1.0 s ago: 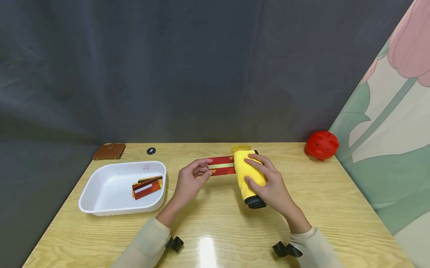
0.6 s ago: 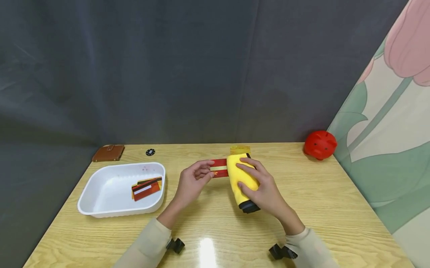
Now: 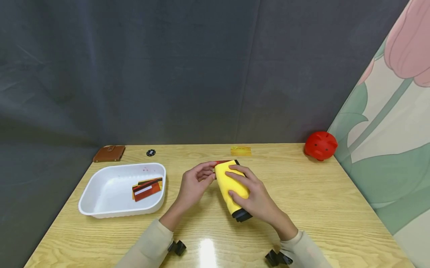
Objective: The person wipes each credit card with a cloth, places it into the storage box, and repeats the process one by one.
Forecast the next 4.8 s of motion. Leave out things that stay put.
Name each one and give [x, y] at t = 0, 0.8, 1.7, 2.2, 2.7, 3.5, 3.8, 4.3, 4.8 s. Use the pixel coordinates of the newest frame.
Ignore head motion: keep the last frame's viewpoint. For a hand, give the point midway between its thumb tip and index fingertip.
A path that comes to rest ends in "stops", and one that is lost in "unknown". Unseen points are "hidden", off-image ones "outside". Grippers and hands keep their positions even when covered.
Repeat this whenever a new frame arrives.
red credit card: [220, 162] [218, 167] [216, 169] [214, 166] [219, 168] [216, 173] [214, 172] [223, 173] [196, 169]
folded yellow cloth with dark edge: [233, 189] [261, 174] [264, 173] [263, 173] [259, 175] [237, 188] [233, 191] [248, 181] [271, 170]
left hand: [222, 170] [212, 168] [210, 167] [209, 165] [214, 168] [223, 173] [222, 172] [222, 173] [190, 167]
right hand: [232, 183] [261, 166] [264, 164] [263, 164] [258, 166] [235, 181] [231, 185] [247, 173] [270, 161]

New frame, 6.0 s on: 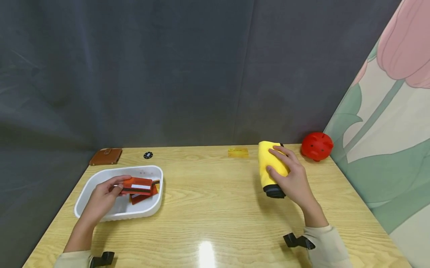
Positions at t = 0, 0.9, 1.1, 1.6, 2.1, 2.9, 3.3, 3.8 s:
red credit card: [138, 186] [145, 188] [146, 187] [144, 183] [146, 182] [147, 189] stops
left hand: [131, 181] [141, 184] [141, 183] [138, 181] [138, 180] [140, 178] [177, 160] [227, 153]

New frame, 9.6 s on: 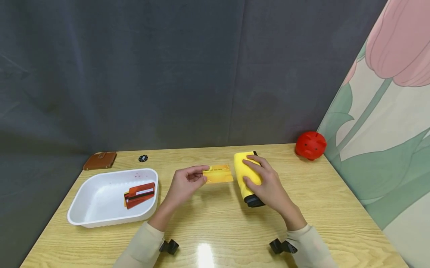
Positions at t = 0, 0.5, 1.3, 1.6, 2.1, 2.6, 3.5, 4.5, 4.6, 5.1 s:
yellow credit card: [218, 174] [216, 173] [210, 167] [213, 169] [214, 168] [216, 168] [213, 168] [204, 172] [194, 170] [156, 172]
folded yellow cloth with dark edge: [249, 179] [255, 176] [257, 174] [256, 174] [254, 175] [245, 179] [233, 185] [244, 180] [246, 178] [249, 177]
left hand: [213, 173] [210, 173] [203, 169] [206, 166] [208, 168] [210, 167] [218, 168] [197, 170] [187, 169] [148, 170]
right hand: [248, 170] [254, 167] [256, 166] [256, 166] [255, 166] [244, 171] [231, 177] [242, 173] [245, 171] [248, 169]

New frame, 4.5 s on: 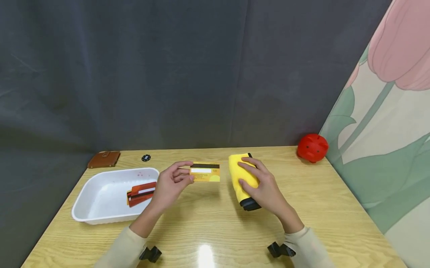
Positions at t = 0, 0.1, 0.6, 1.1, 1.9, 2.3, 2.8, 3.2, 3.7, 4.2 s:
yellow credit card: [205, 172] [196, 169] [159, 171] [139, 178] [141, 186] [142, 184] [141, 183] [144, 191] stops
folded yellow cloth with dark edge: [245, 181] [247, 179] [250, 178] [250, 178] [250, 179] [250, 178] [249, 179] [250, 179] [254, 181] [261, 190]
left hand: [199, 170] [189, 169] [151, 169] [131, 174] [134, 182] [136, 181] [135, 180] [135, 179] [142, 168] [155, 158]
right hand: [243, 173] [246, 172] [249, 170] [250, 170] [249, 170] [249, 171] [249, 171] [250, 171] [254, 173] [259, 179]

